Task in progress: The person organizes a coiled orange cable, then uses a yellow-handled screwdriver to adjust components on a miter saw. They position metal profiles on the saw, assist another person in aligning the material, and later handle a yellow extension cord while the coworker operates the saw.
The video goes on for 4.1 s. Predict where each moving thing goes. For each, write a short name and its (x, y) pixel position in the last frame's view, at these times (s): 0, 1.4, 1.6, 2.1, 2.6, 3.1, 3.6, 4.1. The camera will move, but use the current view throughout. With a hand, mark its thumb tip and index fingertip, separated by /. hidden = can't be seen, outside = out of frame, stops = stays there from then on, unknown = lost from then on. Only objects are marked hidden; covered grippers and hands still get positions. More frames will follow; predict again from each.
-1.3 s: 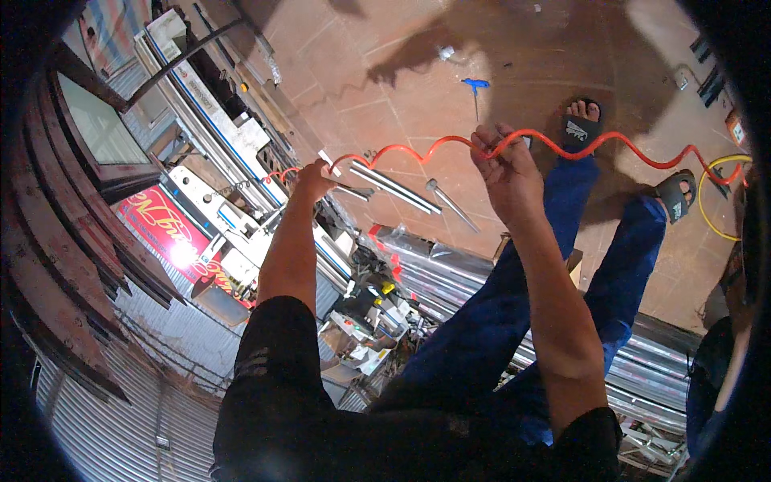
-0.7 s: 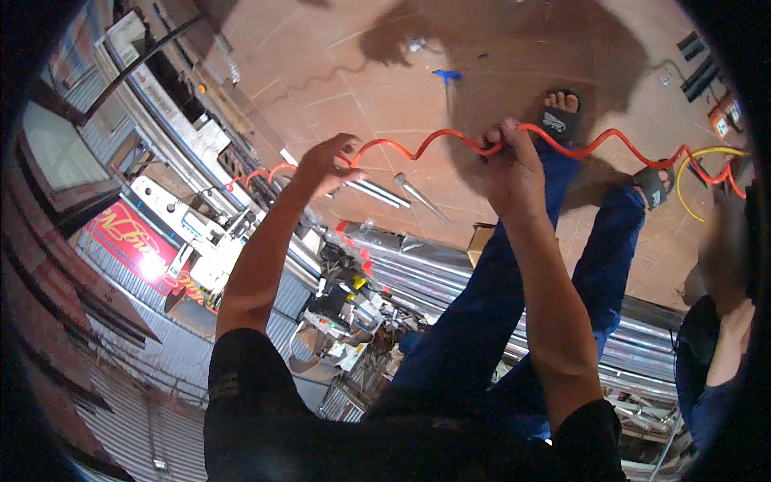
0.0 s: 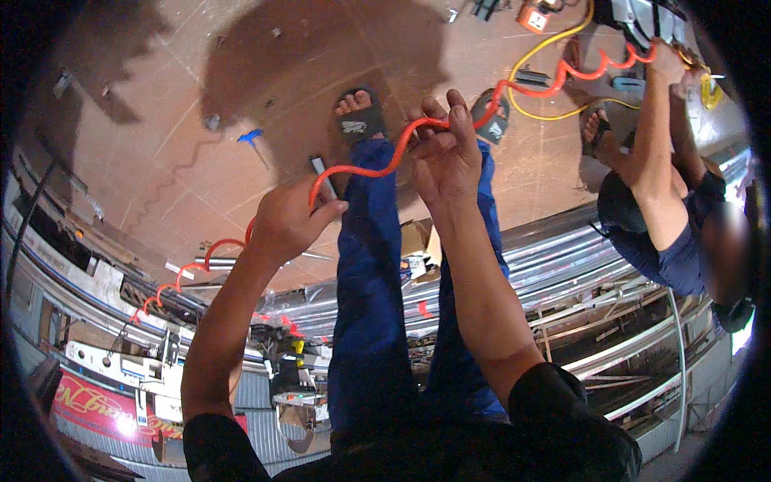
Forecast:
orange coiled air hose: (385, 170) (514, 152) (513, 173) (398, 219) (348, 303) (257, 415) (167, 405) (172, 452)
yellow air blow gun: hidden hidden hidden hidden (468, 155) (309, 413) (276, 435) hidden
left hand: (340, 208)/(324, 203) (408, 232)/(401, 217) (407, 256)/(398, 253) (390, 200)/(383, 207) (347, 332)/(297, 269) (240, 391)/(221, 386) (165, 400)/(158, 399) (143, 422)/(139, 425)
right hand: (464, 110)/(452, 94) (610, 113)/(590, 82) (614, 121)/(594, 89) (397, 239)/(316, 208) (321, 293)/(291, 281) (323, 469)/(322, 466) outside unknown

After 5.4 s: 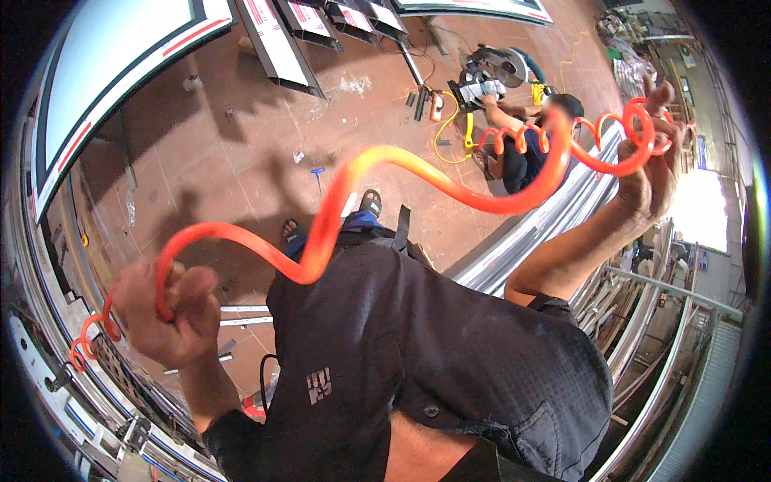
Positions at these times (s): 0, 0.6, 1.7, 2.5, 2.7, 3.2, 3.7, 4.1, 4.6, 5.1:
orange coiled air hose: (379, 154) (436, 147) (375, 171) (334, 177) (320, 186) (311, 174) (302, 184) (303, 179) (297, 184) (298, 183)
yellow air blow gun: (469, 135) (457, 165) (446, 162) (374, 168) (353, 171) (296, 180) (345, 149) (278, 156) (314, 176) (300, 144)
left hand: (205, 274)/(152, 244) (296, 303)/(261, 229) (305, 111)/(365, 176) (259, 125)/(337, 174) (263, 135)/(328, 170) (271, 210)/(268, 192) (230, 254)/(218, 234) (237, 254)/(225, 232) (226, 258)/(222, 231) (221, 250)/(214, 224)
right hand: (683, 134)/(646, 77) (657, 129)/(617, 71) (521, 113)/(509, 97) (413, 129)/(376, 117) (333, 192)/(329, 122) (344, 149)/(346, 116) (335, 143)/(330, 113) (343, 141)/(335, 111) (338, 143)/(327, 113) (335, 146)/(327, 111)

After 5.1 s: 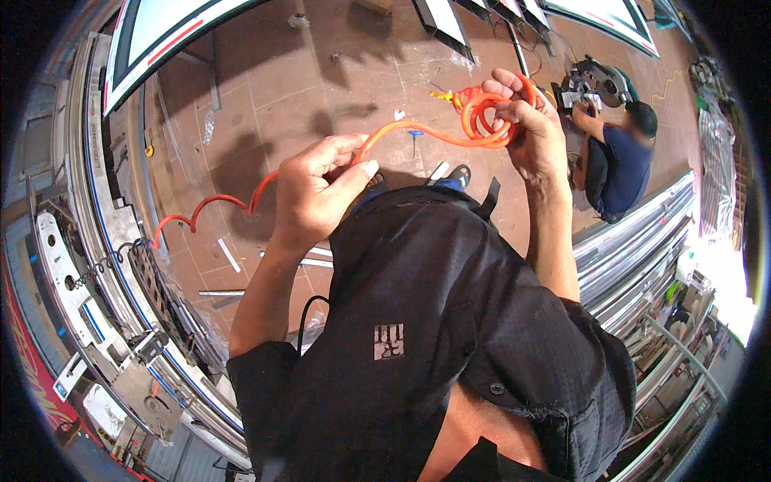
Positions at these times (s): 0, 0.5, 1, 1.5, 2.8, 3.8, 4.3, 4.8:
orange coiled air hose: (470, 128) (465, 127) (462, 134) (453, 142) (442, 141) (433, 136) (435, 138) (433, 147)
yellow air blow gun: (443, 96) (449, 100) (454, 103) (408, 132) (408, 137) (395, 119) (424, 106) (400, 120)
left hand: (370, 167)/(365, 140) (375, 171)/(369, 144) (365, 159)/(364, 141) (353, 140)/(365, 147) (332, 139)/(356, 144) (395, 147)/(384, 133) (407, 169)/(398, 135) (402, 168)/(392, 153)
right hand: (507, 107)/(498, 74) (503, 109)/(494, 76) (498, 111)/(487, 79) (489, 123)/(469, 94) (477, 120)/(450, 99) (467, 122)/(445, 87) (469, 123)/(447, 90) (465, 133)/(444, 99)

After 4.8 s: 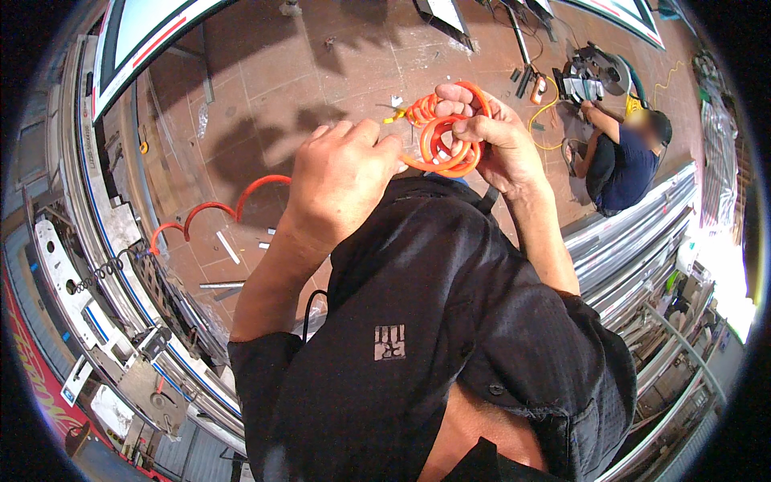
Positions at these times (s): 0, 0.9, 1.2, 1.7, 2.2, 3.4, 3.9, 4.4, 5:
orange coiled air hose: (431, 145) (442, 162) (434, 147) (438, 141) (434, 144) (429, 147) stops
yellow air blow gun: (395, 117) (420, 125) (402, 129) (414, 112) (405, 111) (389, 123) (396, 143) (391, 115) (402, 139)
left hand: (398, 168)/(387, 152) (429, 200)/(415, 173) (414, 178)/(401, 156) (424, 179)/(409, 152) (422, 171)/(407, 154) (423, 194)/(433, 165) (417, 203)/(428, 184) (415, 198)/(432, 182) (424, 199)/(426, 188)
right hand: (465, 130)/(443, 92) (462, 136)/(444, 107) (458, 128)/(440, 97) (455, 122)/(438, 90) (455, 123)/(435, 96) (447, 128)/(420, 109) (450, 131)/(418, 109) (450, 127)/(418, 105) (448, 134)/(416, 109)

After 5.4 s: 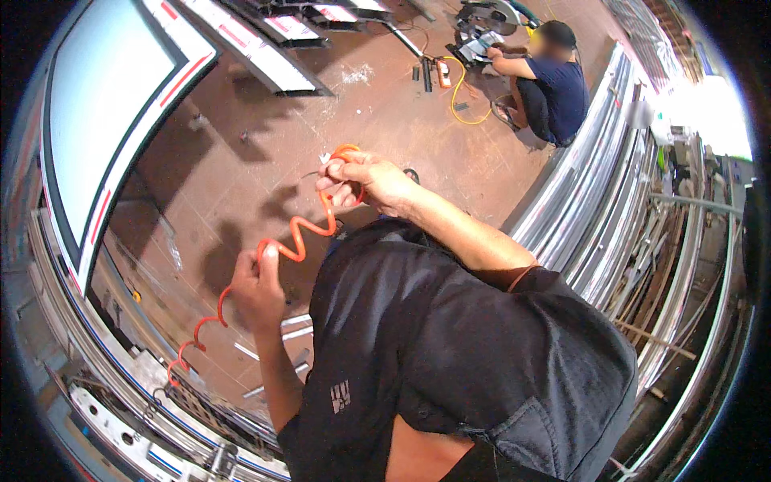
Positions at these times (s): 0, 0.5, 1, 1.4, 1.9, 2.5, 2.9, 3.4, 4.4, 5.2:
orange coiled air hose: (307, 225) (326, 204) (356, 165) (382, 135) (391, 146) (404, 186) (367, 192) (330, 224) (356, 228) (306, 223)
yellow air blow gun: hidden hidden hidden (405, 92) (421, 119) (442, 81) (424, 107) (442, 144) (507, 137) (407, 121)
left hand: (274, 245)/(273, 255) (303, 236)/(288, 216) (307, 186)/(301, 171) (389, 146)/(391, 161) (402, 149)/(400, 161) (412, 208)/(408, 217) (337, 212)/(327, 225) (268, 225)/(261, 229) (304, 226)/(297, 230) (332, 200)/(325, 210)
right hand: (333, 168)/(329, 172) (355, 146)/(345, 157) (386, 133)/(380, 147) (415, 184)/(410, 182) (447, 189)/(405, 200) (419, 72)/(416, 86) (437, 121)/(407, 106) (464, 156)/(431, 143) (550, 154)/(508, 125) (424, 132)/(418, 117)

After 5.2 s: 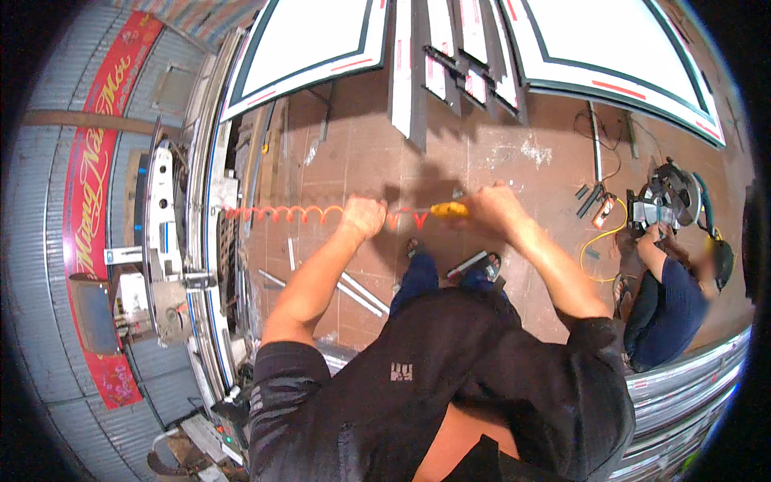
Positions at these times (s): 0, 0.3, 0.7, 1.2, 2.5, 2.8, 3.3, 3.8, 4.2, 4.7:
orange coiled air hose: (337, 212) (341, 218) (357, 226) (318, 211) (276, 236) (276, 232) (292, 227) (306, 247) (301, 228) (281, 228)
yellow air blow gun: (448, 210) (438, 238) (503, 205) (447, 197) (417, 238) (411, 225) (426, 260) (381, 364) (425, 391) (393, 245)
left hand: (381, 217)/(375, 219) (384, 220)/(379, 219) (416, 226)/(420, 206) (426, 230)/(415, 195) (415, 280)/(403, 245) (414, 264)/(401, 231) (419, 265)/(409, 237) (384, 350)/(399, 324) (401, 339)/(421, 311) (390, 262)/(388, 243)
right hand: (448, 228)/(465, 215) (443, 263)/(452, 242) (486, 214)/(479, 215) (432, 193)/(427, 198) (478, 231)/(484, 224) (477, 232)/(480, 231) (474, 238)/(478, 232) (469, 238)/(473, 230) (471, 242)/(472, 237) (449, 214)/(445, 224)

